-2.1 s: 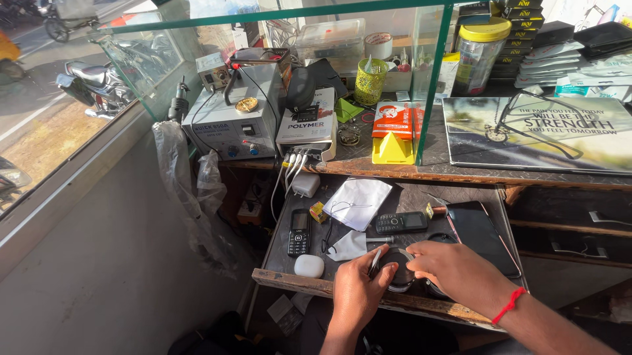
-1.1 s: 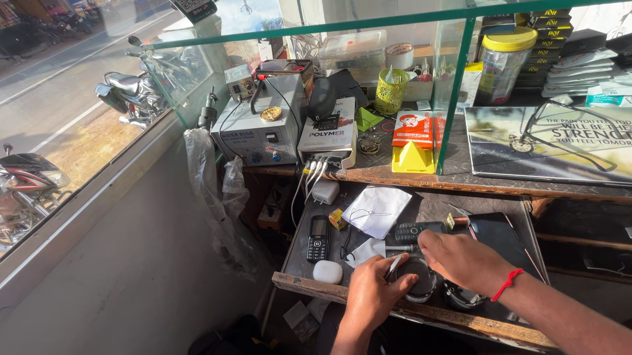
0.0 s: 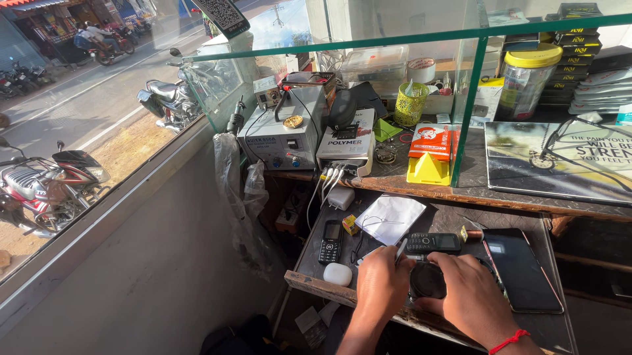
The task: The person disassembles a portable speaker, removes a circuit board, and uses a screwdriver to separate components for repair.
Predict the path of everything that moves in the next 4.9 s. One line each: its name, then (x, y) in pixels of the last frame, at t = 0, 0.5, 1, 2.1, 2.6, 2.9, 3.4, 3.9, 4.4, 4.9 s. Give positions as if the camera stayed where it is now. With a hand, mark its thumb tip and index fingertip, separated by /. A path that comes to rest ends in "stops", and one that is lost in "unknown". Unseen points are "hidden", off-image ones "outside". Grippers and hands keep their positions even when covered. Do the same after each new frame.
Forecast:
metal tweezers: (401, 251) (388, 259) (389, 251) (376, 273) (386, 285) (377, 272) (381, 263) (376, 261) (383, 261) (346, 262)
left hand: (409, 259)/(401, 265) (406, 259)/(402, 261) (410, 258)/(399, 261) (395, 271)/(393, 268) (403, 274)/(403, 264) (396, 267)/(398, 263) (391, 254)/(396, 259) (384, 253)/(390, 258) (385, 251)/(394, 253) (351, 249)/(362, 250)
right hand: (417, 304)/(431, 253) (420, 302)/(425, 254) (419, 289)/(423, 254) (417, 294)/(427, 240) (412, 289)/(432, 247) (416, 296)/(434, 250) (415, 299)/(428, 250) (423, 299)/(430, 248) (427, 296)/(432, 248) (428, 304)/(431, 251)

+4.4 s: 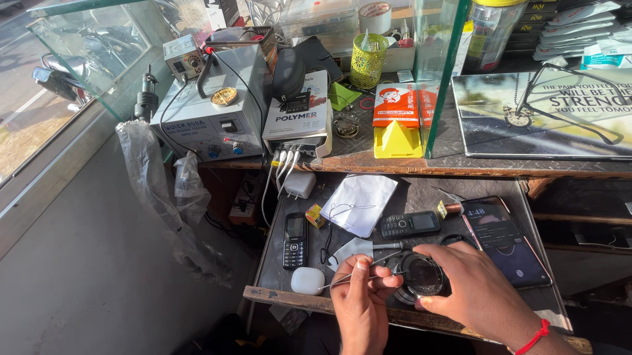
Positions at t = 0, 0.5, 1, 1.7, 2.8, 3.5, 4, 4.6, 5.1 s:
round black speaker housing: (419, 276) (413, 283) (406, 283) (413, 285) stops
metal tweezers: (359, 274) (315, 286) (353, 297) (311, 279) hidden (342, 246) stops
green-handled screwdriver: (373, 277) (373, 277) (373, 277) (373, 277) (368, 279) (378, 285) (429, 288) (455, 281) (470, 298)
left hand: (359, 260)/(369, 260) (319, 267)/(332, 263) (341, 287)/(364, 280) (319, 271)/(316, 266) (357, 288)/(353, 271) (365, 285)/(351, 266) (396, 285)/(404, 263) (425, 275)/(411, 264) (422, 285)/(416, 263)
right hand: (415, 309)/(413, 248) (416, 316)/(412, 251) (418, 313)/(419, 294) (525, 284)/(532, 290) (514, 282)/(514, 277) (404, 315)/(412, 251) (407, 318)/(413, 251) (411, 320)/(415, 254) (410, 323)/(415, 254)

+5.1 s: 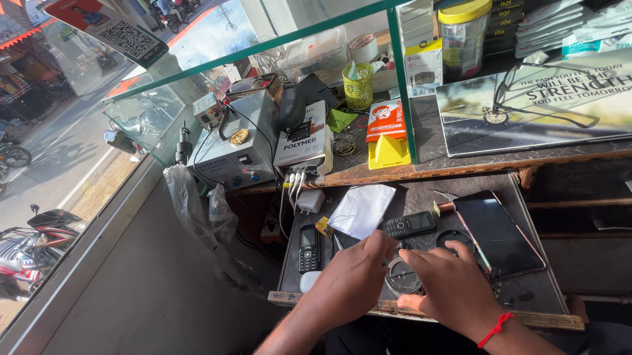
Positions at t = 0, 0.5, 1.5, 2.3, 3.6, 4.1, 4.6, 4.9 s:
round black speaker housing: (405, 276) (405, 280) (406, 278) (407, 283) (407, 283) (410, 280) (420, 281) (422, 286)
green-handled screwdriver: (384, 261) hidden hidden (378, 264) (377, 263) (383, 263) (407, 263) (412, 267)
left hand: (392, 268)/(383, 250) (393, 268)/(378, 252) (393, 277)/(383, 257) (397, 267)/(380, 251) (393, 265)/(377, 250) (404, 268)/(384, 254) (422, 270)/(406, 256) (424, 273)/(408, 260)
right hand: (400, 308)/(400, 248) (400, 306)/(401, 249) (401, 309)/(402, 249) (393, 292)/(395, 257) (402, 285)/(401, 264) (411, 293)/(406, 252) (424, 303)/(402, 239) (414, 306)/(403, 245)

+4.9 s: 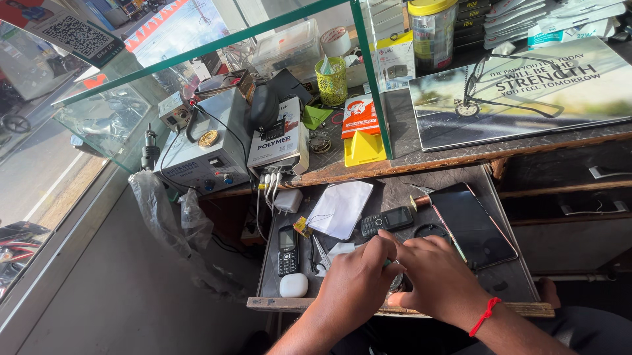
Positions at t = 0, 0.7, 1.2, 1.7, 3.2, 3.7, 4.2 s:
left hand: (401, 269)/(384, 257) (402, 269)/(385, 255) (411, 268)/(391, 226) (401, 268)/(389, 236) (400, 275)/(389, 251) (401, 274)/(387, 252) (402, 270)/(392, 244)
right hand: (392, 301)/(381, 241) (385, 300)/(378, 222) (387, 295)/(389, 271) (404, 268)/(390, 252) (383, 301)/(392, 215) (382, 311)/(389, 215) (406, 292)/(397, 251)

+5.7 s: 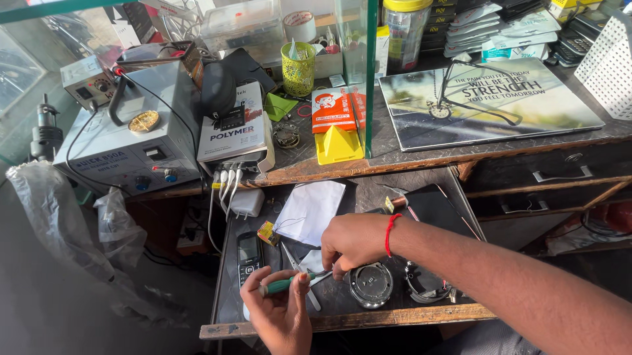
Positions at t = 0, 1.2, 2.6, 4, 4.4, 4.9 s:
round black speaker housing: (371, 284) (370, 281) (368, 281) (363, 288) (344, 301) (344, 301)
green-handled screwdriver: (287, 283) hidden (335, 290) (298, 300) (276, 306) (264, 310)
left hand: (301, 276)/(270, 268) (379, 308)/(350, 254) (353, 294)/(336, 271) (294, 295)/(284, 297) (260, 303)/(255, 305) (272, 305)/(252, 305)
right hand: (338, 280)/(331, 269) (376, 302)/(358, 254) (380, 309)/(359, 255) (361, 283)/(357, 275) (348, 286)/(351, 282) (365, 272)/(361, 252)

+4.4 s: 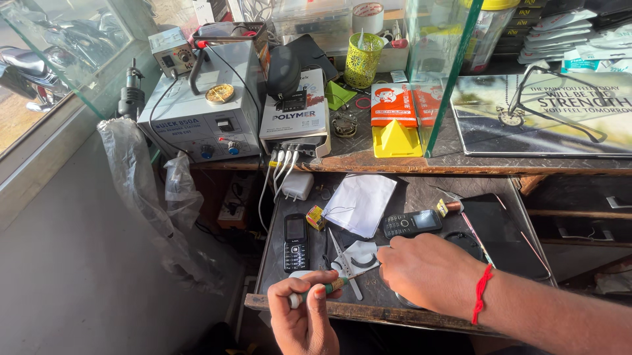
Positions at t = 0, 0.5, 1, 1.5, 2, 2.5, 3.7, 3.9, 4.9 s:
round black speaker housing: (410, 295) (410, 295) (446, 278) (462, 280) (456, 280) (460, 282) (461, 286) (470, 288) (455, 279)
green-handled screwdriver: (329, 288) (317, 290) (397, 256) (413, 244) (430, 231) hidden hidden hidden hidden
left hand: (315, 282)/(308, 283) (325, 286)/(306, 283) (410, 260)/(402, 246) (448, 239)/(451, 224) (446, 230)/(428, 212) (437, 262)/(426, 251) (423, 264)/(415, 263) (432, 267)/(421, 264) (373, 194)/(369, 195)
right hand: (401, 281)/(403, 278) (421, 270)/(416, 250) (431, 304)/(436, 250) (434, 305)/(433, 246) (429, 305)/(431, 248) (434, 308)/(430, 254) (427, 310)/(429, 252) (433, 311)/(431, 258) (425, 303)/(427, 246)

